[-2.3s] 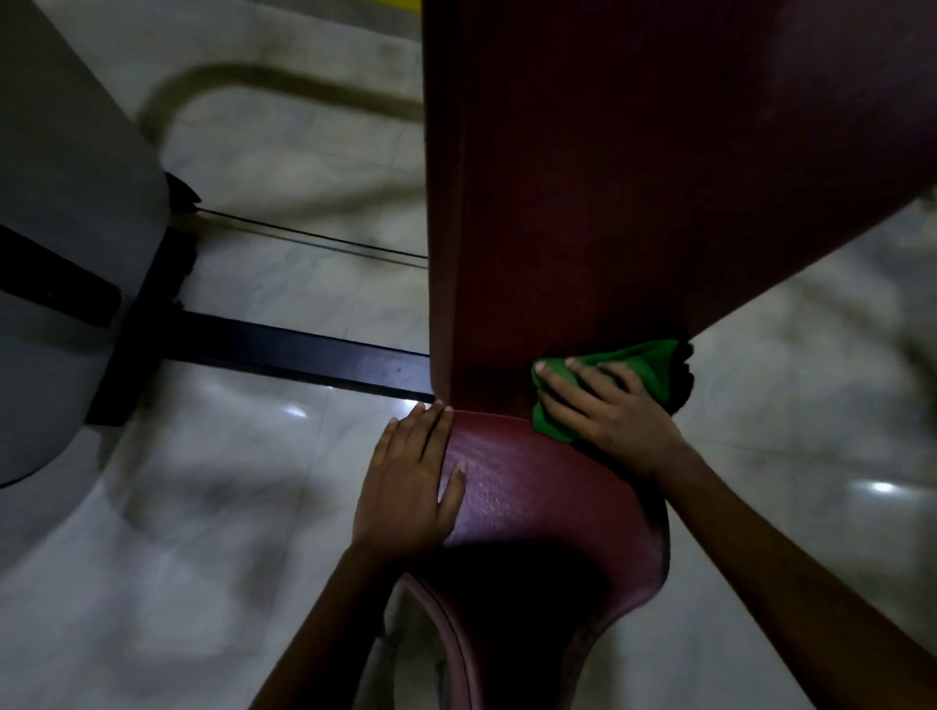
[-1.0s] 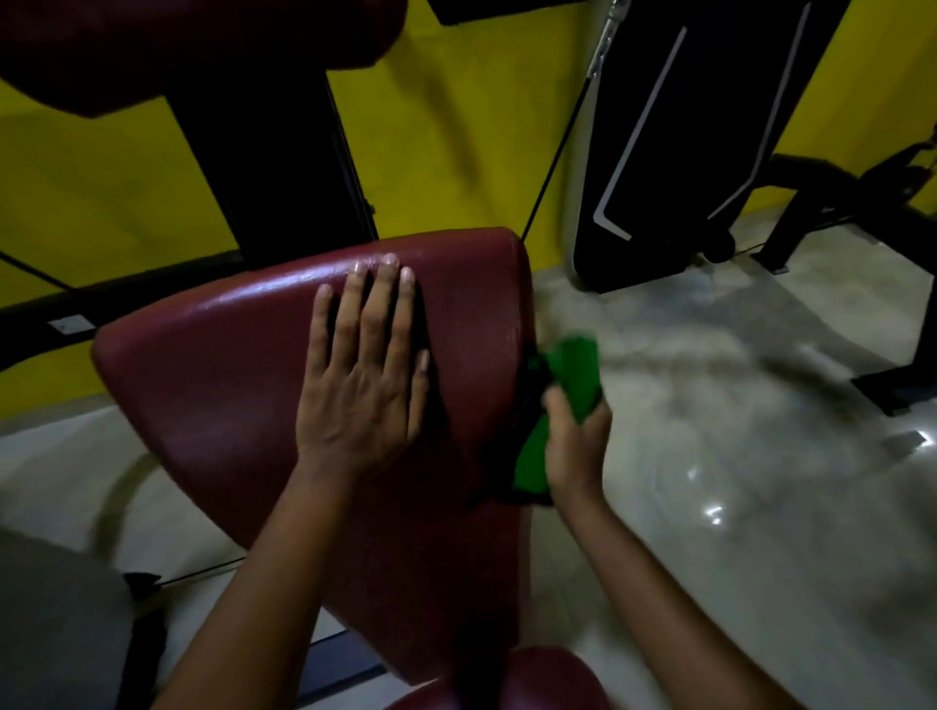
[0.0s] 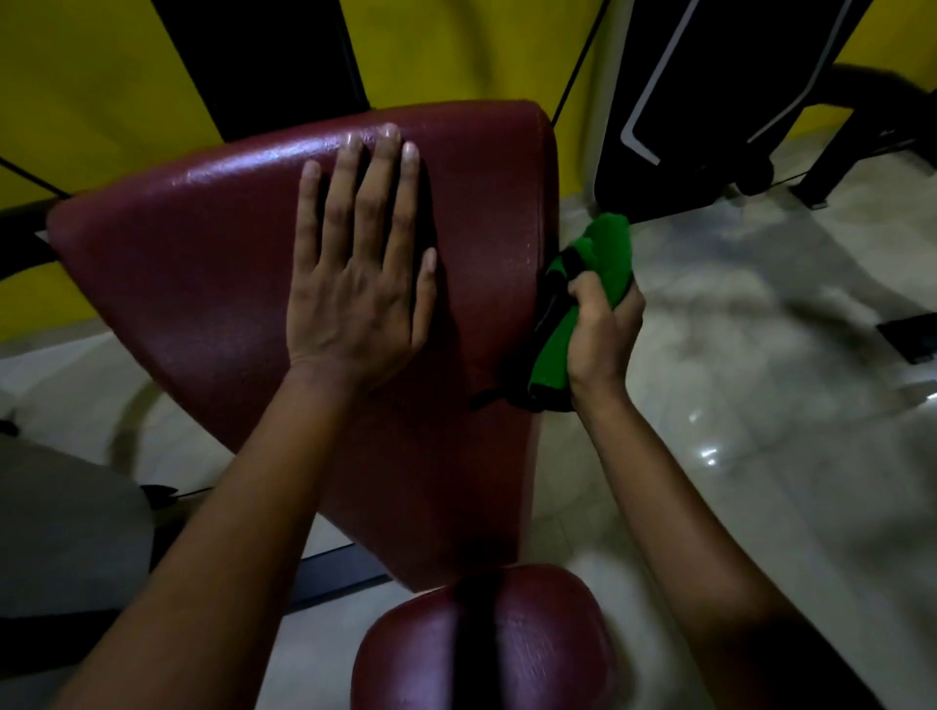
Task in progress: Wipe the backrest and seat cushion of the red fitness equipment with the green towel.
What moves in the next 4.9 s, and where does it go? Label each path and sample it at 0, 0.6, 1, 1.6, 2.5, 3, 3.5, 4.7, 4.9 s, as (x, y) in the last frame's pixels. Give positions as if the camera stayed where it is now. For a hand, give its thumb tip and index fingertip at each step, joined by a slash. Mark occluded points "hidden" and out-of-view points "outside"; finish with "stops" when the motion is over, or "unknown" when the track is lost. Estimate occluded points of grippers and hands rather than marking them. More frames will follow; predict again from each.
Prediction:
green towel with black trim: (574, 310) (570, 351) (564, 386) (566, 404) (536, 518) (541, 514) (477, 362) (200, 383) (208, 404)
left hand: (426, 242)/(393, 144) (459, 441)/(472, 388) (464, 443)/(469, 395) (468, 450)/(464, 416) (472, 527)/(470, 494) (465, 551)/(461, 503) (405, 526)/(369, 469) (381, 673)/(391, 647) (387, 677)/(390, 651)
right hand: (575, 295)/(573, 287) (573, 339)/(572, 336) (571, 357)/(570, 362) (567, 388)/(569, 399) (541, 481)/(531, 486) (544, 469)/(538, 475) (457, 362)/(490, 326) (168, 488)/(176, 454) (189, 508)/(185, 467)

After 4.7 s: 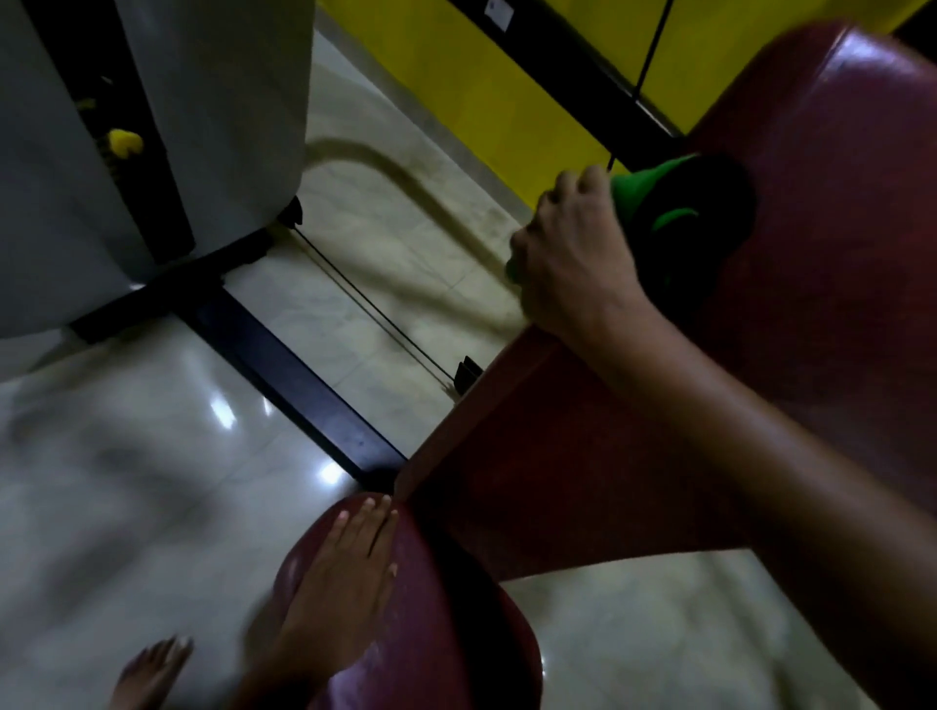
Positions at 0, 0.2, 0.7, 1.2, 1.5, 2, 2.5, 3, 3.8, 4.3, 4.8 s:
green towel with black trim: (651, 227) (614, 243) (490, 358) (457, 402) (471, 388) (447, 402) (400, 445) (478, 398) outside hidden hidden
left hand: (388, 543)/(385, 527) (388, 550)/(382, 530) (388, 563)/(387, 513) (391, 564)/(388, 519) (391, 562)/(389, 515) (391, 560)/(389, 512) (390, 560)/(386, 519) (383, 523)/(389, 489) (787, 118)/(743, 69) unknown
right hand: (515, 252)/(534, 238) (486, 278)/(510, 250) (420, 388)/(433, 366) (399, 429)/(410, 410) (406, 418)/(418, 400) (398, 442)/(401, 421) (369, 463)/(368, 447) (400, 430)/(400, 396) outside unknown

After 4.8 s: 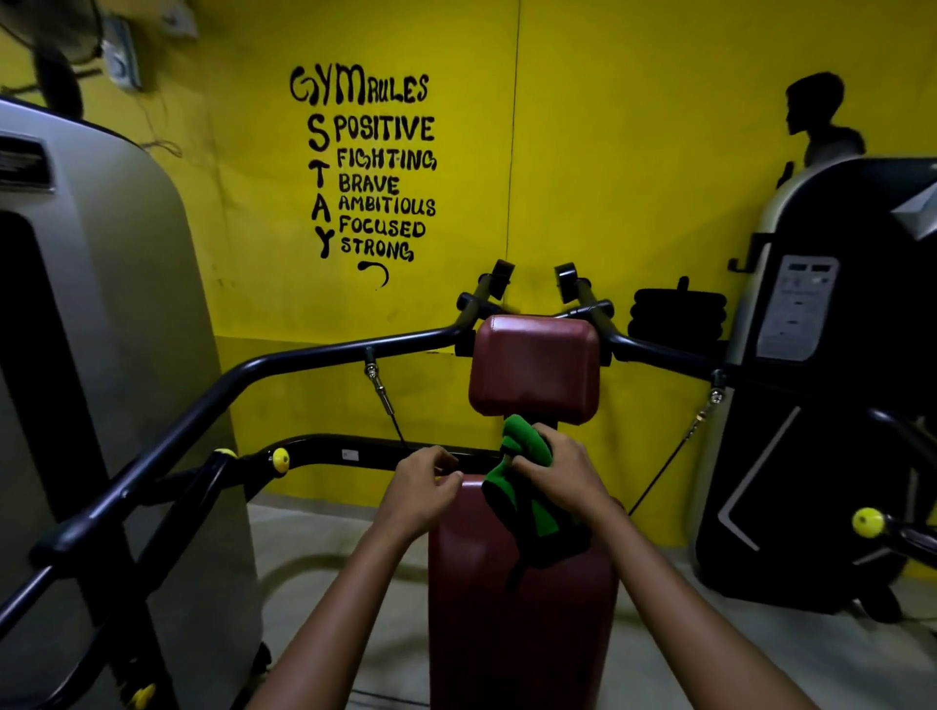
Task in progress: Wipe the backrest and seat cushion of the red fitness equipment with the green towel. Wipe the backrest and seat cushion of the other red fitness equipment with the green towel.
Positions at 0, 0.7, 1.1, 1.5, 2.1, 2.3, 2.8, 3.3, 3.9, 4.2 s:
green towel with black trim: (533, 490) (456, 577) outside outside hidden hidden hidden hidden outside outside
left hand: (456, 465)/(453, 457) (350, 545)/(351, 529) (271, 648)/(278, 627) outside unknown
right hand: (512, 458)/(517, 446) (439, 523)/(456, 507) (383, 640)/(414, 611) outside unknown

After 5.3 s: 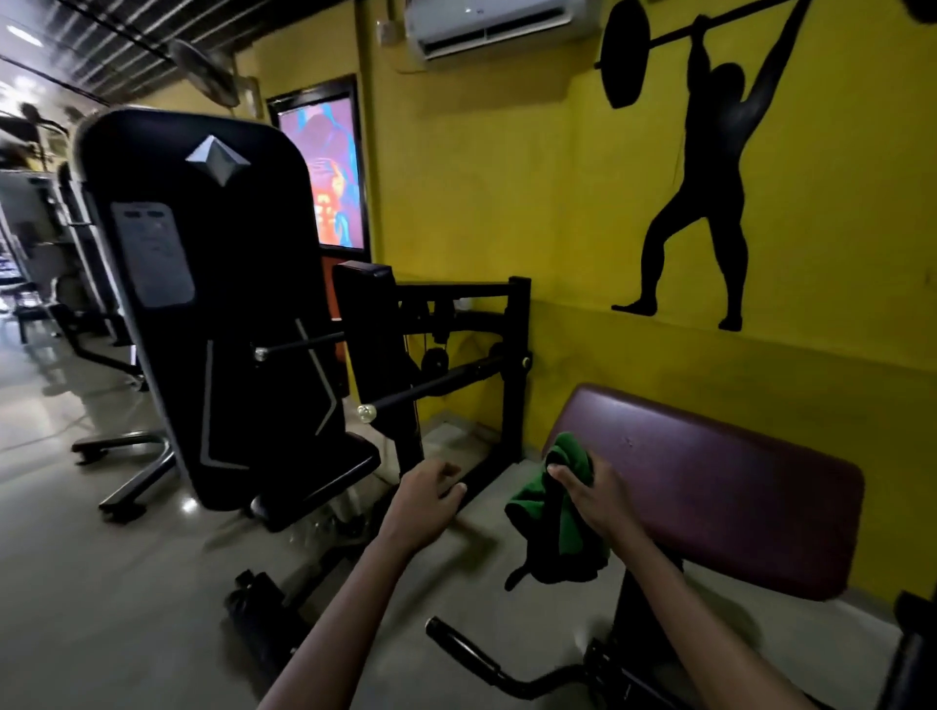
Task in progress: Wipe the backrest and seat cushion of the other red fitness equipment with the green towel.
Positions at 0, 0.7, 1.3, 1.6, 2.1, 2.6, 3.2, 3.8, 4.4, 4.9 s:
green towel with black trim: (556, 508) (528, 419) (537, 400) (558, 405) (609, 395) (591, 410) (593, 394) (603, 390) (668, 403) (685, 409)
left hand: (462, 476)/(458, 464) (485, 396)/(489, 389) (516, 374)/(524, 370) (532, 376)/(540, 372) (583, 369)/(591, 371) (587, 380)/(606, 381) (592, 376)/(613, 381) (598, 384)/(609, 390) stops
right hand: (548, 461)/(555, 454) (532, 396)/(540, 390) (546, 381)/(553, 382) (571, 384)/(579, 387) (620, 374)/(631, 377) (573, 402)/(603, 398) (577, 393)/(604, 382) (585, 384)/(606, 384) (635, 389)/(656, 392) (651, 396)/(673, 402)

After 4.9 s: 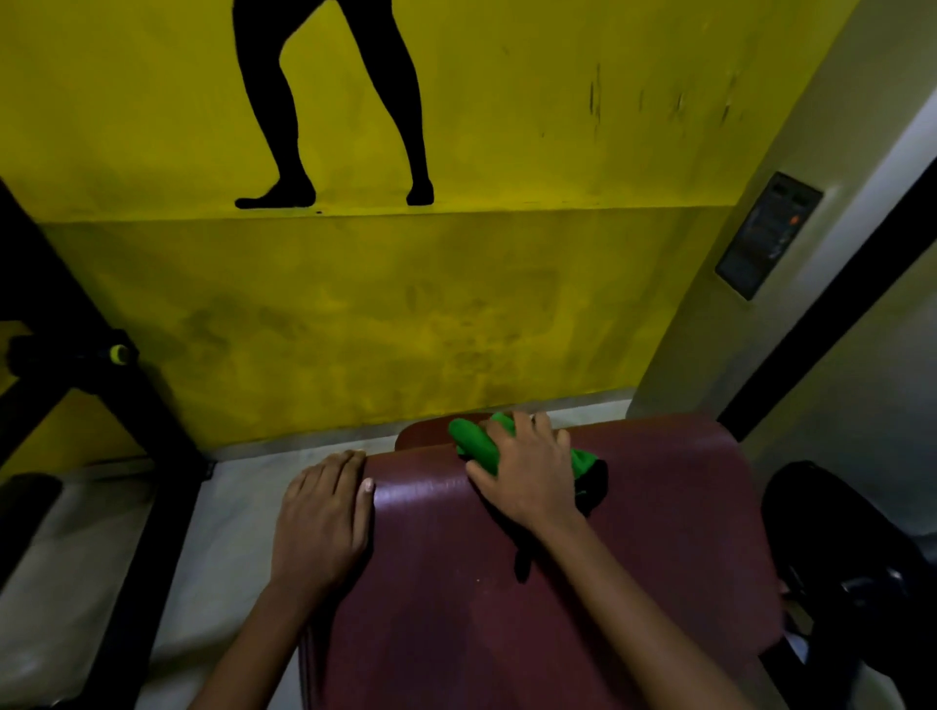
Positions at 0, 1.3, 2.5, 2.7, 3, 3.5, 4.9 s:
green towel with black trim: (527, 457) (733, 454) (750, 565) (758, 608) (712, 500) (710, 549) (659, 523)
left hand: (365, 485)/(357, 469) (537, 467)/(526, 435) (558, 464)/(559, 426) stops
right hand: (465, 460)/(489, 436) (691, 447)/(718, 418) (705, 568)/(737, 522) (709, 593)/(744, 551) (671, 494)/(702, 458) (660, 534)/(691, 491) (616, 526)/(647, 480)

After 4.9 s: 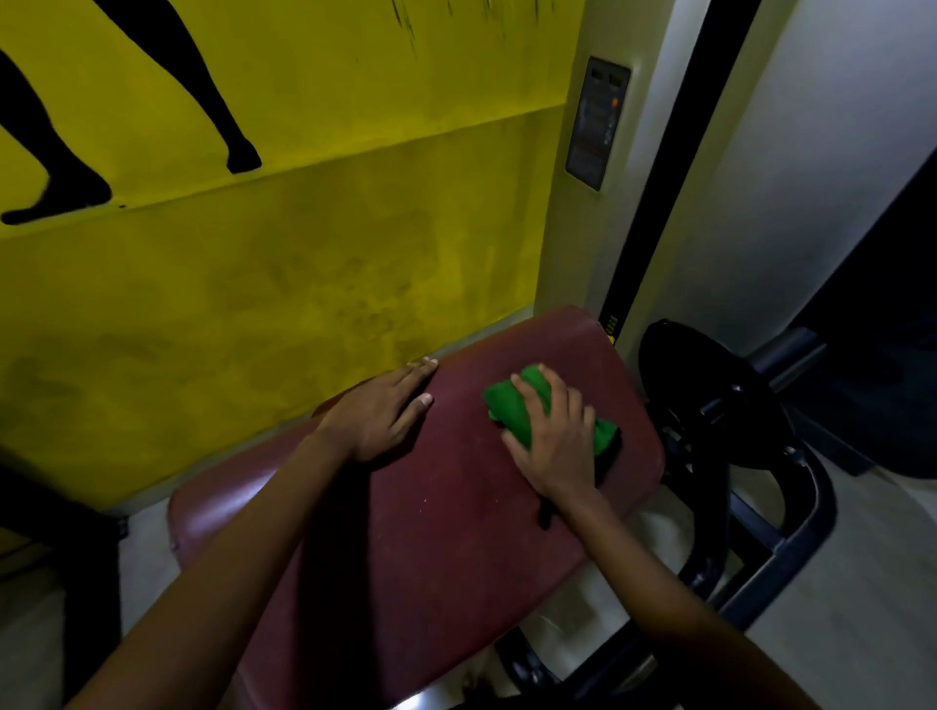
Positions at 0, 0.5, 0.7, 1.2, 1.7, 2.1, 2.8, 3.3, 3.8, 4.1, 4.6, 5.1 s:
green towel with black trim: (542, 413) (573, 492) (559, 443) (551, 523) (477, 492) (441, 493) (460, 564) (414, 549) (322, 544) (347, 615) (267, 587) (253, 626)
left hand: (431, 397)/(433, 356) (423, 404)/(431, 360) (419, 407)/(432, 362) (413, 410)/(434, 366) (416, 410)/(445, 376) (412, 411)/(445, 379) (403, 409)/(442, 378) (396, 407)/(441, 379) (395, 409)/(440, 382) (408, 409)/(440, 380) (407, 410)/(439, 381) (389, 429)/(423, 399)
right hand: (505, 429)/(524, 379) (532, 500)/(553, 447) (519, 434)/(551, 401) (511, 487)/(555, 466) (436, 487)/(478, 441) (399, 500)/(437, 447) (437, 538)/(493, 524) (394, 499)/(452, 493) (271, 518)/(348, 494) (322, 566)/(404, 557) (223, 562)/(305, 536) (221, 604)/(296, 559)

